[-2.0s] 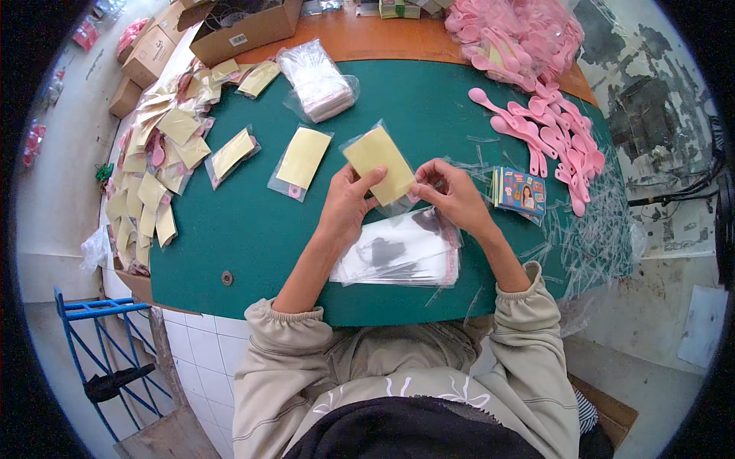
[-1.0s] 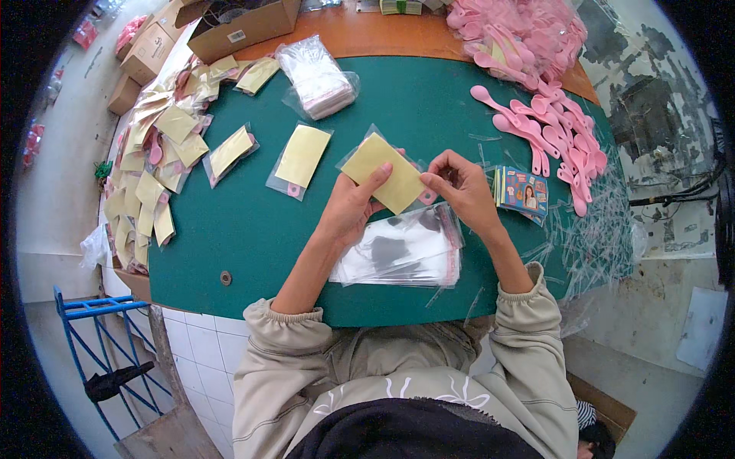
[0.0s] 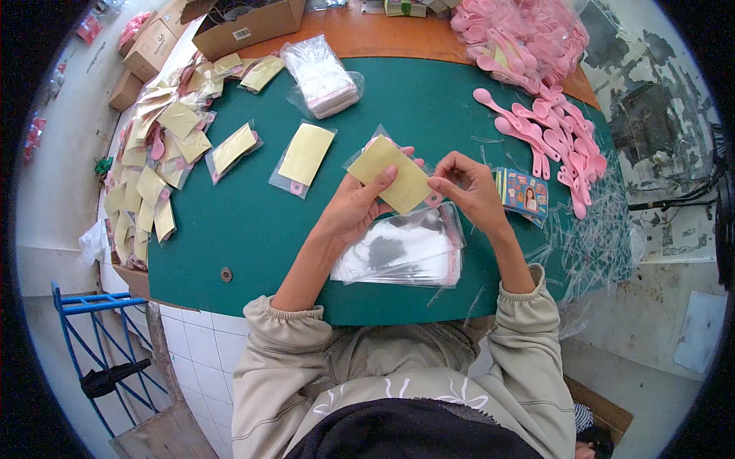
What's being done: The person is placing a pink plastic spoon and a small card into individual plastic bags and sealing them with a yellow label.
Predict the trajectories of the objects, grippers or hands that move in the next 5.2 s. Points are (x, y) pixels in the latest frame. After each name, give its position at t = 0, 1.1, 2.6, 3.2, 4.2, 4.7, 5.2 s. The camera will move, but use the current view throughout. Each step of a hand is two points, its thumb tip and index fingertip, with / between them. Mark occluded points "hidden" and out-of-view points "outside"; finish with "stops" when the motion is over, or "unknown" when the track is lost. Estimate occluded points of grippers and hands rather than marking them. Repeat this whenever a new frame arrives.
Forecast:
bagged yellow card and pink spoon: (390, 174) (252, 104) (234, 113) stops
pink plastic spoon: hidden (559, 139) (461, 150) (448, 161) (425, 190) (394, 198) (394, 205)
clear plastic bag: (400, 240) (400, 240) (400, 196) (400, 201) (422, 192) (413, 182) (414, 184)
left hand: (394, 164)/(403, 148) (349, 145)/(356, 142) (402, 180)/(406, 170) (405, 184)/(407, 173) (410, 180)/(419, 181) (398, 167)/(417, 177) (400, 166)/(420, 174)
right hand: (428, 183)/(436, 181) (551, 145)/(556, 139) (493, 135)/(499, 130) (479, 142)/(486, 134) (448, 160)/(457, 149) (456, 179)/(443, 153) (441, 199)/(430, 171)

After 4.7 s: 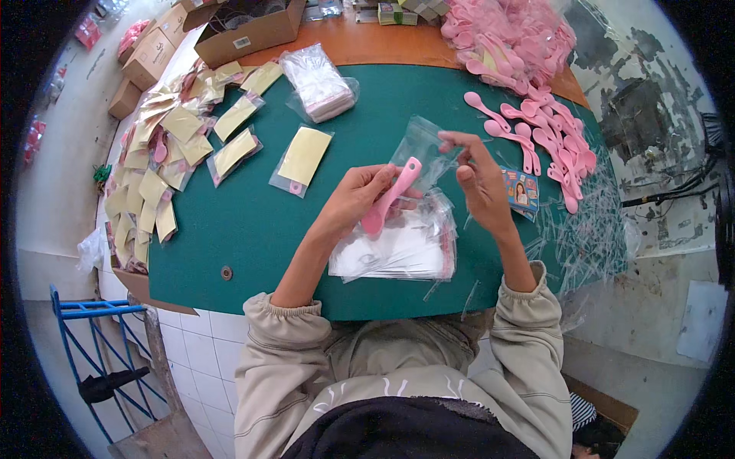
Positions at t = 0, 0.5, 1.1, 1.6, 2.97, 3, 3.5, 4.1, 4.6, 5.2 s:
pink plastic spoon: (390, 196) (391, 202) (381, 205) (378, 208) (386, 229) (388, 228) (405, 209) (412, 174) (417, 160) (431, 164)
clear plastic bag: (408, 176) (408, 177) (404, 179) (402, 190) (398, 224) (399, 222) (412, 200) (420, 170) (425, 163) (422, 147)
blue picture card with yellow back: (520, 189) (520, 189) (521, 189) (456, 168) (414, 219) (416, 218) (412, 196) (418, 167) (424, 154) (430, 132)
left hand: (393, 166)/(412, 175) (395, 164)/(415, 173) (395, 166)/(406, 175) (399, 173)/(407, 178) (407, 198)/(413, 187) (409, 198)/(415, 183) (394, 206)/(398, 174) (375, 164)/(375, 152) (385, 162)/(388, 158) (406, 201)/(406, 179)
right hand: (448, 174)/(436, 151) (435, 193)/(424, 168) (536, 186)/(547, 178) (498, 153)/(495, 145) (438, 191)/(438, 180) (437, 193)/(436, 181) (430, 197)/(428, 185) (440, 169)/(445, 170) (432, 179)/(433, 171) (431, 155)/(439, 140)

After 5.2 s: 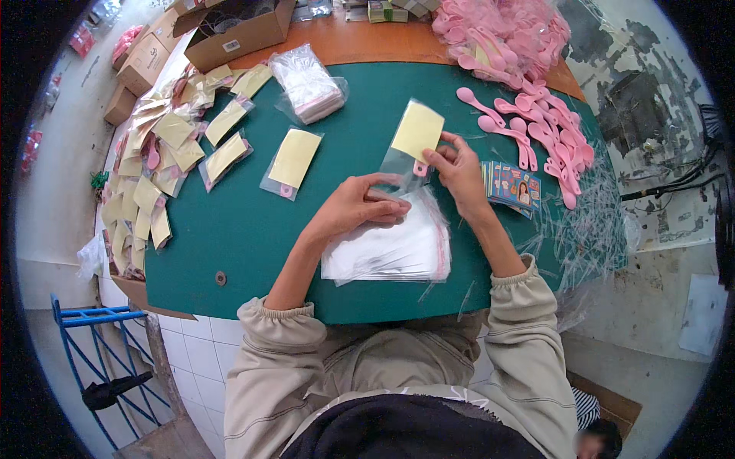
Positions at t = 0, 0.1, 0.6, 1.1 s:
pink plastic spoon: (421, 163) (419, 163) (402, 171) hidden
clear plastic bag: (411, 146) (410, 145) (393, 157) (396, 157)
blue picture card with yellow back: (418, 131) (417, 130) (396, 145) (397, 150)
left hand: (397, 202)/(397, 179) (394, 203)/(396, 181) (380, 173)/(394, 201) (375, 176)/(389, 203)
right hand: (422, 154)/(430, 138) (425, 151)/(432, 135) (397, 180)/(405, 161) (383, 206)/(390, 195)

